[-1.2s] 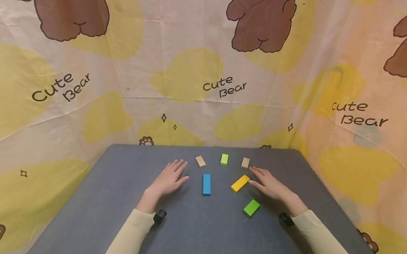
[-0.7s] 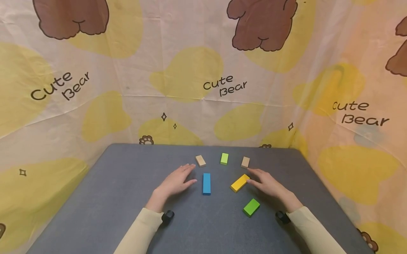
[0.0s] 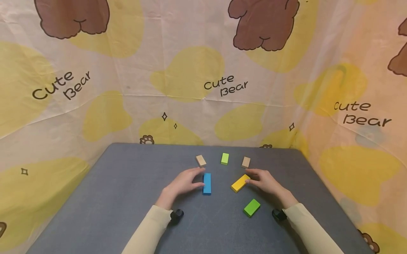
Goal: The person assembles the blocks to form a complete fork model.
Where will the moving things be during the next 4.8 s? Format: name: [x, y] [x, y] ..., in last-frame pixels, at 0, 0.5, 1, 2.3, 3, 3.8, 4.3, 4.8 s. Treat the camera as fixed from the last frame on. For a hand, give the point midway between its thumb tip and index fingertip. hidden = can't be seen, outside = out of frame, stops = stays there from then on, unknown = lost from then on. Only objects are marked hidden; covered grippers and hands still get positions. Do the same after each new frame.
left hand: [203, 178] [205, 179] [206, 180] [205, 183] [206, 182] [209, 183] [212, 185] [214, 187]

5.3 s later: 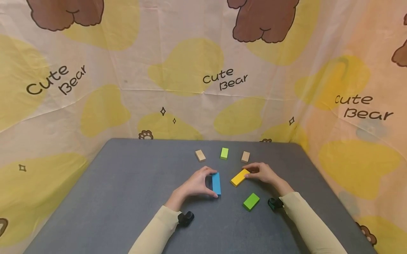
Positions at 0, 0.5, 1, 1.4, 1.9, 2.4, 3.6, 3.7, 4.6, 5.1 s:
long blue block: [216, 184] [219, 188] [221, 190] [223, 193] [224, 195] stops
left hand: [215, 184] [218, 188] [220, 191] [222, 193] [223, 195] [224, 196] [223, 194] [222, 192] [224, 199] [225, 203]

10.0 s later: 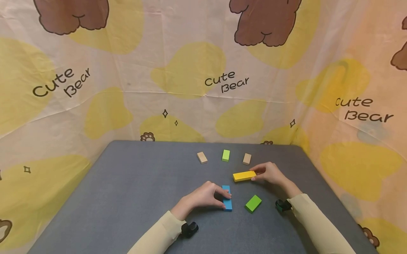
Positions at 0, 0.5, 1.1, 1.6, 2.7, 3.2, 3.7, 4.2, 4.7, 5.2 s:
long yellow block: [244, 176] [243, 175] [241, 174] [238, 175] [231, 176] [228, 178] [226, 180] stops
right hand: [249, 175] [248, 175] [245, 174] [242, 175] [235, 177] [233, 178] [231, 179] stops

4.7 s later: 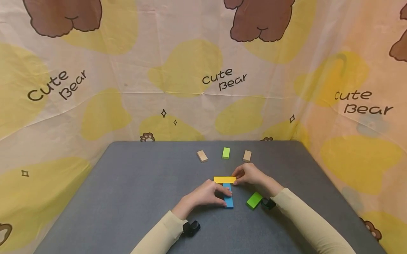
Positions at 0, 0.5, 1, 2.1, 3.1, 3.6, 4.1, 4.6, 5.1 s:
right hand: [231, 181] [231, 181] [232, 181] [232, 181] [241, 182] [251, 189] [255, 195] [253, 198] [251, 199]

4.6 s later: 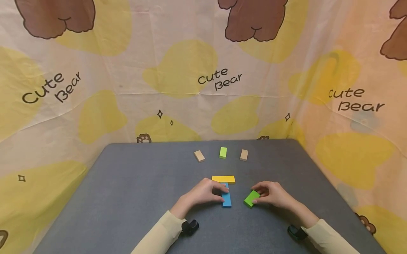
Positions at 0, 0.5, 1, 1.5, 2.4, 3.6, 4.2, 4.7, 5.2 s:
larger green block: [252, 198] [252, 198] [251, 198] [249, 198] [247, 198] [247, 198] [245, 200] [241, 204] [237, 209]
right hand: [250, 196] [248, 197] [246, 198] [246, 198] [244, 199] [245, 199] [242, 200] [239, 204] [236, 209]

